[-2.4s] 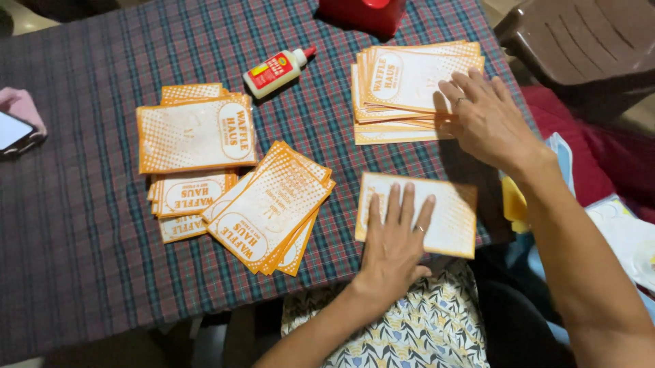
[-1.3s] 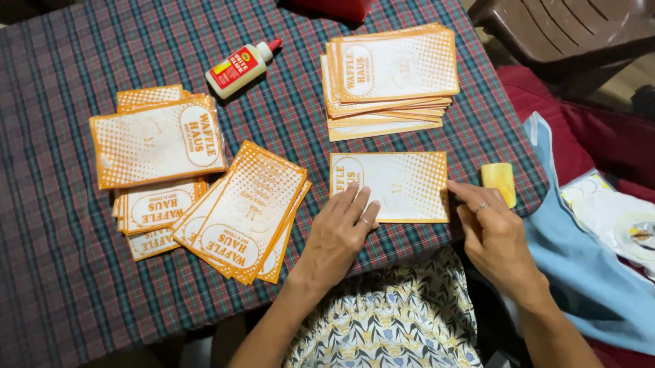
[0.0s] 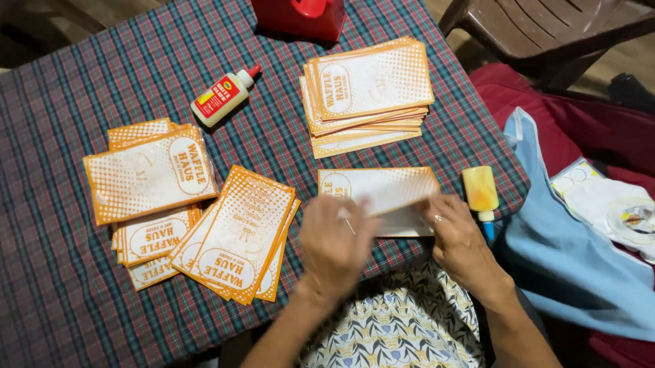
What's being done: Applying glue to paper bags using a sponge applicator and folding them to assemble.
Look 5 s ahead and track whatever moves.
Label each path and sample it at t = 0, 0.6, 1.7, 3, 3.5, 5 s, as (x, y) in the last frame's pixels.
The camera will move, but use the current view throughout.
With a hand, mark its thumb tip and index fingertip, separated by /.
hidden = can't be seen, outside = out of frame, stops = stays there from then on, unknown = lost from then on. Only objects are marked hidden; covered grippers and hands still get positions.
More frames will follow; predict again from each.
yellow glue bottle with blue nozzle: (481, 194) (478, 190) (467, 182) (467, 182) (462, 176) (493, 210)
left hand: (376, 216)/(367, 214) (401, 213)/(398, 212) (403, 203)/(404, 194) (431, 236)/(399, 220) (427, 228)/(393, 211) (417, 232)/(387, 209)
right hand: (441, 220)/(413, 207) (463, 204)/(495, 163) (435, 229)/(431, 220) (433, 236)/(435, 216) (457, 190)/(467, 169) (487, 218)/(502, 201)

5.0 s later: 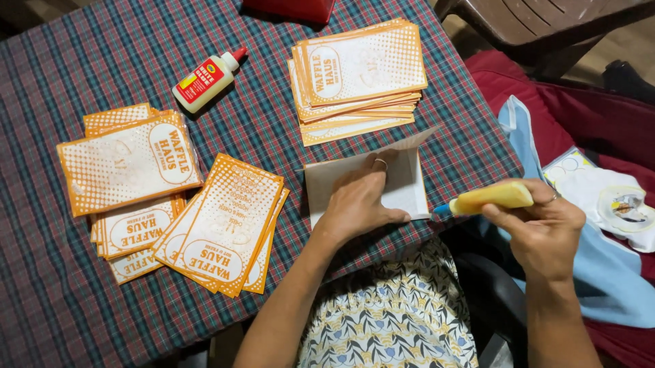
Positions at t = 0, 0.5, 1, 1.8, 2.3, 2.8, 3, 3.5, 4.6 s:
yellow glue bottle with blue nozzle: (487, 198) (455, 209) (367, 225) (464, 177) stops
left hand: (410, 222)/(379, 199) (395, 220)/(378, 186) (385, 174)/(387, 159) (348, 232)/(357, 234) (330, 229)/(340, 221) (330, 229)/(340, 220) (327, 228)/(339, 220) (336, 238)/(338, 223) (327, 187)/(307, 163)
right hand: (482, 208)/(496, 190) (447, 218)/(458, 202) (359, 229)/(360, 213) (462, 174)/(472, 145) (419, 222)/(410, 212) (419, 222)/(411, 214) (419, 222)/(411, 214) (416, 209)/(414, 201) (428, 219)/(407, 154)

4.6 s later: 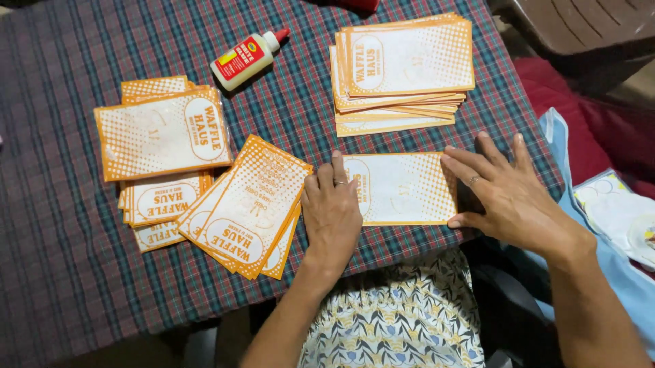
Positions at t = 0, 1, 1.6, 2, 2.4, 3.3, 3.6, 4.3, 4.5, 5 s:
orange and white Waffle Haus paper bag: (395, 189) (392, 140) (408, 70) stops
orange and white Waffle Haus paper bag: (254, 204) (262, 215) (379, 177) (380, 176) (380, 177) (377, 178) (378, 181) (378, 178) (378, 181) (376, 183)
left hand: (356, 181)/(339, 154) (268, 216)/(230, 174) (401, 220)/(393, 194) (400, 212)/(395, 190) (399, 210)/(396, 191) (400, 203)/(397, 197) (387, 198)/(384, 203) (421, 206)/(425, 196) (415, 188)/(416, 183) (422, 192)/(418, 186)
right hand: (456, 226)/(445, 156) (426, 178)/(411, 169) (466, 257)/(461, 237) (464, 244)/(464, 226) (469, 242)/(470, 229) (485, 261)/(491, 258) (503, 304)/(477, 299) (464, 188)/(433, 168) (456, 198)/(441, 184) (443, 210)/(440, 207)

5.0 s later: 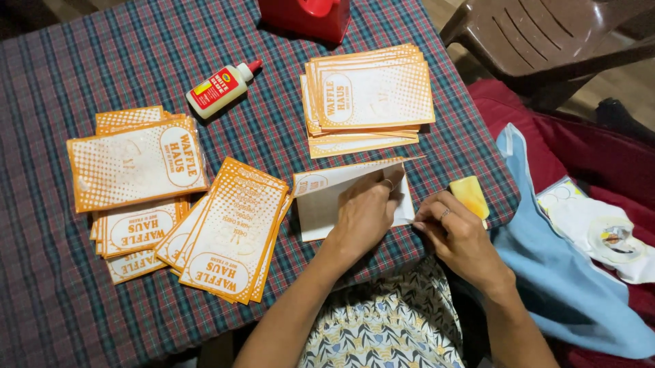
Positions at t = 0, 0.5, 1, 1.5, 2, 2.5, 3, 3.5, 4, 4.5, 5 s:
yellow glue bottle with blue nozzle: (470, 197) (470, 197) (464, 194) (443, 171) (436, 154) (453, 209) (451, 210) (368, 229) (410, 215) (457, 195) (460, 195)
left hand: (397, 206)/(393, 200) (411, 233)/(400, 183) (402, 208)/(383, 186) (397, 218)/(381, 175) (399, 243)/(378, 181) (404, 241)/(376, 197) (386, 225)/(375, 187) (381, 185)/(388, 172) (383, 196)/(384, 192) (334, 238)/(341, 232) (333, 235)/(336, 229)
right hand: (416, 222)/(414, 219) (418, 213)/(414, 208) (452, 207)/(473, 176) (443, 180)/(455, 158) (432, 163)/(444, 145) (453, 216)/(463, 196) (454, 219)/(466, 204) (362, 233)/(369, 220) (414, 220)/(426, 204) (459, 192)/(464, 181) (413, 213)/(399, 218)

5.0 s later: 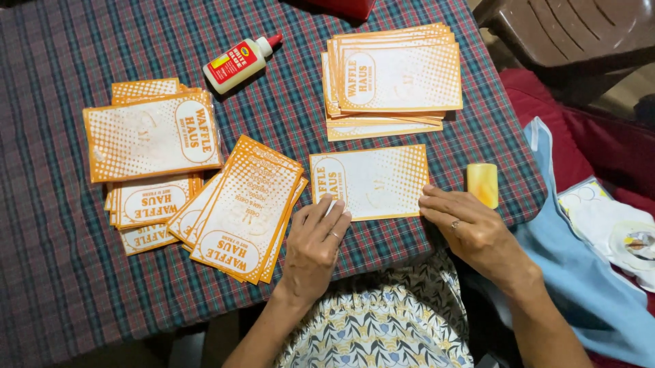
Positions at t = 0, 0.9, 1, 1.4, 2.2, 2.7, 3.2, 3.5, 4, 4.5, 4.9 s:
orange and white Waffle Haus paper bag: (369, 183) (369, 186) (369, 186) (369, 186) (397, 91) (398, 82) stops
orange and white Waffle Haus paper bag: (247, 206) (247, 206) (247, 206) (247, 206) (389, 250) (376, 189) (385, 189) (384, 184) (385, 187) (379, 200) (376, 200)
left hand: (346, 222)/(349, 216) (404, 193)/(394, 181) (416, 182)/(405, 151) (342, 173)/(315, 149) (374, 255)/(380, 229) (304, 202)/(293, 174) (370, 215)/(365, 210) (368, 208)/(363, 210) (375, 215)/(371, 201) (419, 243)/(413, 243) (395, 204)/(397, 211)
right hand: (432, 204)/(417, 208) (433, 218)/(418, 154) (431, 219)/(417, 153) (432, 218)/(417, 155) (457, 123)/(425, 117) (416, 218)/(409, 203) (458, 215)/(443, 188) (478, 210)/(464, 197) (484, 208)/(469, 204) (422, 222)/(406, 197) (479, 195)/(507, 158)

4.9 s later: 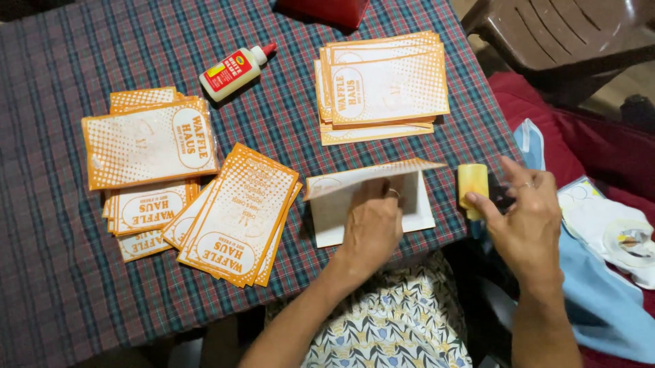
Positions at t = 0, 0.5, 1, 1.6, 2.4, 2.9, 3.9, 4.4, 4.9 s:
yellow glue bottle with blue nozzle: (473, 189) (488, 168) (458, 177) (463, 180) (463, 180) (463, 180) (463, 180) (469, 162) (457, 160)
orange and white Waffle Haus paper bag: (370, 201) (362, 178) (364, 182) (364, 174) (362, 168) (362, 169) (361, 169) (360, 170) (365, 192)
left hand: (390, 205)/(392, 212) (410, 196)/(395, 167) (417, 206)/(401, 164) (413, 193)/(411, 160) (420, 210)/(408, 148) (421, 231)/(404, 144) (427, 234)/(408, 140) (414, 240)/(399, 162) (422, 237)/(388, 196)
right hand: (472, 194)/(498, 158) (486, 180)/(505, 156) (468, 171)/(469, 147) (430, 225)/(429, 217) (429, 230)/(430, 228) (438, 216)/(429, 208) (446, 268)/(431, 244) (459, 182)/(469, 152) (453, 168)/(468, 145)

